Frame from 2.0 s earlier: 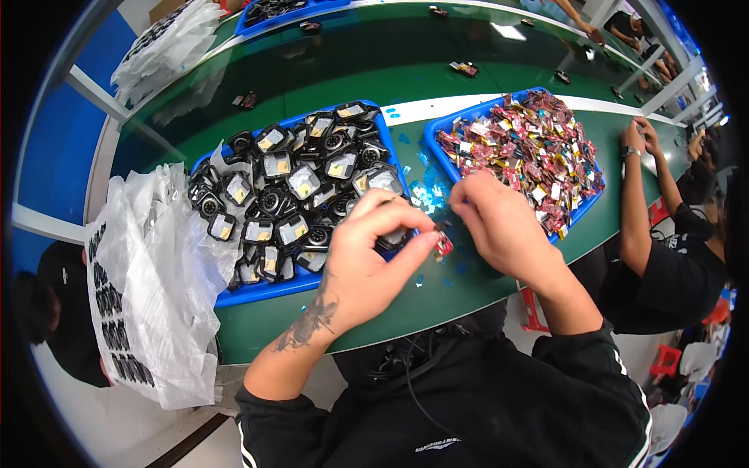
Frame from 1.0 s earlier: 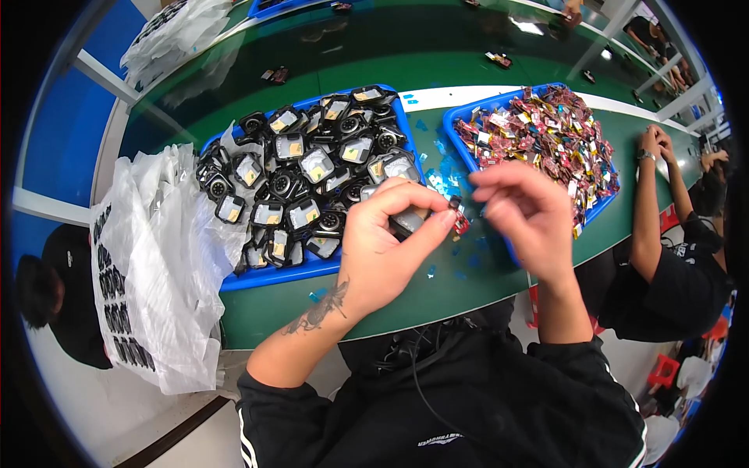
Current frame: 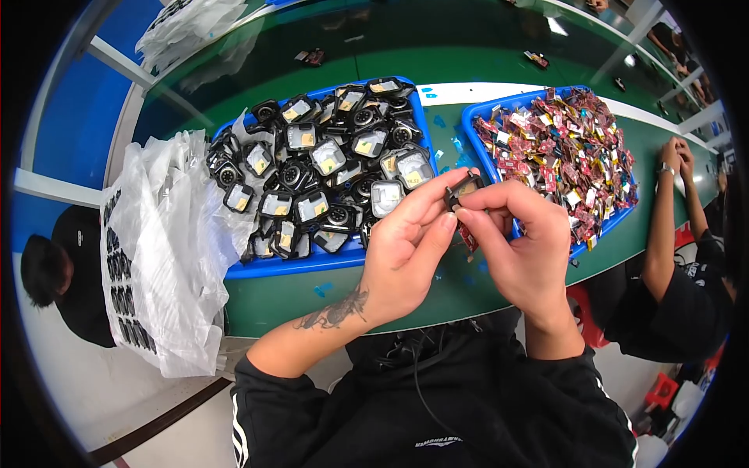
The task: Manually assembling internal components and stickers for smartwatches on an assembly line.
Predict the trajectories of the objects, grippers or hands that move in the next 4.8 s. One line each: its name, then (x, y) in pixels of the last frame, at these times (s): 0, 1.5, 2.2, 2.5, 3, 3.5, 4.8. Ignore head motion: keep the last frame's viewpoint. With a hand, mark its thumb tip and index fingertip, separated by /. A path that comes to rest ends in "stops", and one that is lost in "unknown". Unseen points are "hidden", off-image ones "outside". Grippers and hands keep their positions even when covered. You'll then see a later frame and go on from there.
black smartwatch case: (465, 190) (466, 192) (465, 212) (465, 215) (467, 212) (468, 199) (492, 50)
red circuit board with battery: (467, 236) (469, 226) (476, 241) (482, 244) (481, 230) (475, 221) (481, 47)
left hand: (451, 219)/(459, 170) (440, 221)/(438, 165) (448, 236)/(470, 213) (450, 237)/(469, 216) (457, 241)/(472, 201) (460, 233)/(474, 197) (342, 140)/(343, 127)
right hand: (468, 213)/(473, 205) (468, 235)/(477, 210) (486, 244)/(485, 234) (496, 245)/(500, 234) (483, 235)/(495, 209) (478, 224)/(504, 199) (525, 93)/(531, 92)

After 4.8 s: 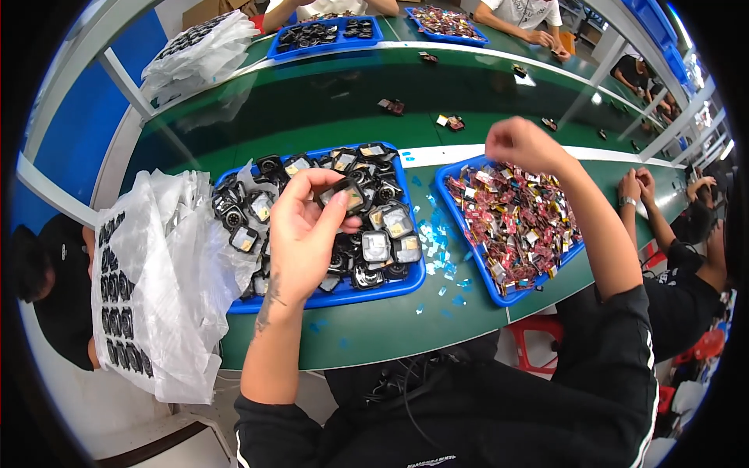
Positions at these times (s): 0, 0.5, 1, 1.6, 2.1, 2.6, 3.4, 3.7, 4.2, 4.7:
black smartwatch case: (342, 197) (379, 219) (409, 233) (420, 249) (402, 244) (409, 240) (439, 234) (441, 237) (443, 239) (449, 250)
red circuit board with battery: hidden (490, 172) (445, 248) (450, 264) (443, 271) (439, 255) (442, 267) stops
left hand: (344, 196)/(345, 185) (385, 215)/(390, 191) (443, 261)/(442, 245) (441, 278)/(436, 263) (430, 265)/(428, 255) (431, 263)/(435, 248) (431, 254)/(432, 221) (432, 258)/(437, 223) (434, 263)/(438, 228) (434, 266)/(441, 232)
right hand: (490, 153)/(495, 152) (491, 167)/(500, 164) (454, 256)/(459, 250) (458, 262)/(458, 266) (459, 233)/(458, 226) (446, 259)/(446, 249) (445, 252)/(447, 242) (446, 253)/(450, 244) (448, 256)/(451, 248) (449, 254)/(474, 236)

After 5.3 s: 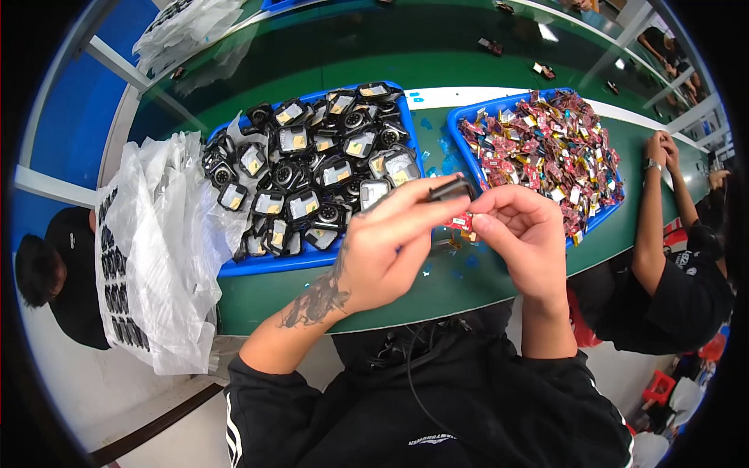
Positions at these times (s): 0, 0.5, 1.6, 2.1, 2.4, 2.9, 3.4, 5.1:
black smartwatch case: (451, 191) (449, 211) (452, 211) (420, 198) (394, 199) (413, 60) (476, 59) (476, 59)
red circuit board with battery: (461, 221) (466, 221) (456, 217) (423, 216) (393, 221) (412, 70) (468, 57) (468, 57)
black smartwatch case: hidden hidden hidden hidden hidden hidden (354, 162) (424, 185)
left hand: (430, 222)/(459, 201) (447, 235)/(459, 220) (448, 230)/(461, 195) (448, 220)/(441, 158) (442, 213)/(433, 155) (356, 162)/(341, 151) (374, 157)/(347, 147) (457, 241)/(455, 210)
right hand: (477, 222)/(473, 203) (474, 230)/(477, 214) (460, 222)/(486, 173) (458, 210)/(476, 154) (451, 204)/(462, 152) (445, 68)/(447, 48) (478, 62)/(484, 62) (490, 218)/(494, 204)

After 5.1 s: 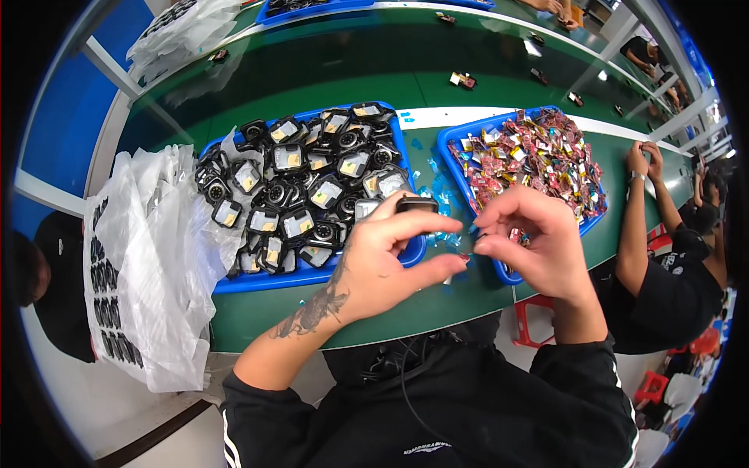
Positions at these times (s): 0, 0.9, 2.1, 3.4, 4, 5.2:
black smartwatch case: (417, 206) (388, 204) (425, 202) (446, 210) (437, 213) (440, 218)
red circuit board with battery: (470, 249) (419, 234) (427, 231) (453, 247) (451, 237) (429, 238)
left hand: (448, 258)/(446, 229) (423, 217)/(431, 217) (414, 224)/(419, 179) (427, 230)/(438, 189) (427, 238)/(444, 215) (427, 246)/(430, 186)
right hand: (480, 235)/(484, 222) (469, 224)/(461, 212) (443, 224)/(445, 214) (445, 216)/(466, 185) (461, 233)/(456, 222) (442, 231)/(459, 192)

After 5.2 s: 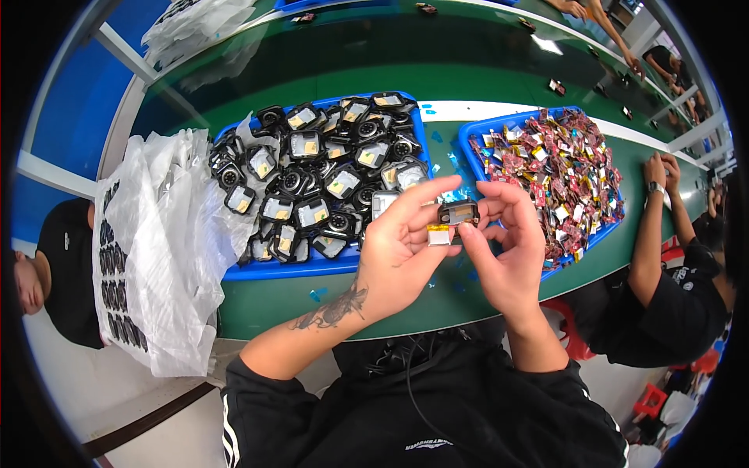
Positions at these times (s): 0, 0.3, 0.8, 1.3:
black smartwatch case: (459, 213) (465, 108) (472, 78) (472, 78)
red circuit board with battery: (446, 233) (460, 125) (463, 74) (463, 74)
left hand: (443, 241)/(450, 179) (403, 183)/(409, 158) (410, 198)/(403, 167) (393, 175)/(390, 152)
right hand: (460, 227)/(479, 188) (477, 117)/(479, 88) (472, 76)/(480, 67) (533, 159)/(533, 155)

